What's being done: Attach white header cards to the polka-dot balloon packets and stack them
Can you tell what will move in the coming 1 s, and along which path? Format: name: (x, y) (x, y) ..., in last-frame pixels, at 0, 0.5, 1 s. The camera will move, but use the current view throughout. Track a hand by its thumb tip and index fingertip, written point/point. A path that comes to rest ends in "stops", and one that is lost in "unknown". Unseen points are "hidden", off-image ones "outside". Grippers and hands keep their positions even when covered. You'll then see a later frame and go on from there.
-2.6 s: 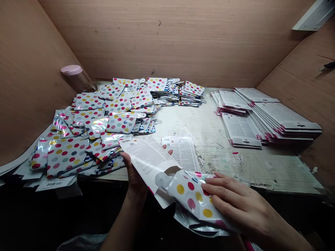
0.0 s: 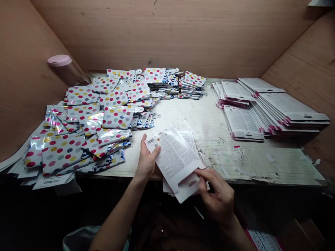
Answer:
left hand: (160, 145)/(146, 134) (185, 201)/(182, 160) (185, 204)/(182, 159)
right hand: (201, 177)/(194, 170) (189, 170)/(185, 171) (187, 169)/(186, 170)

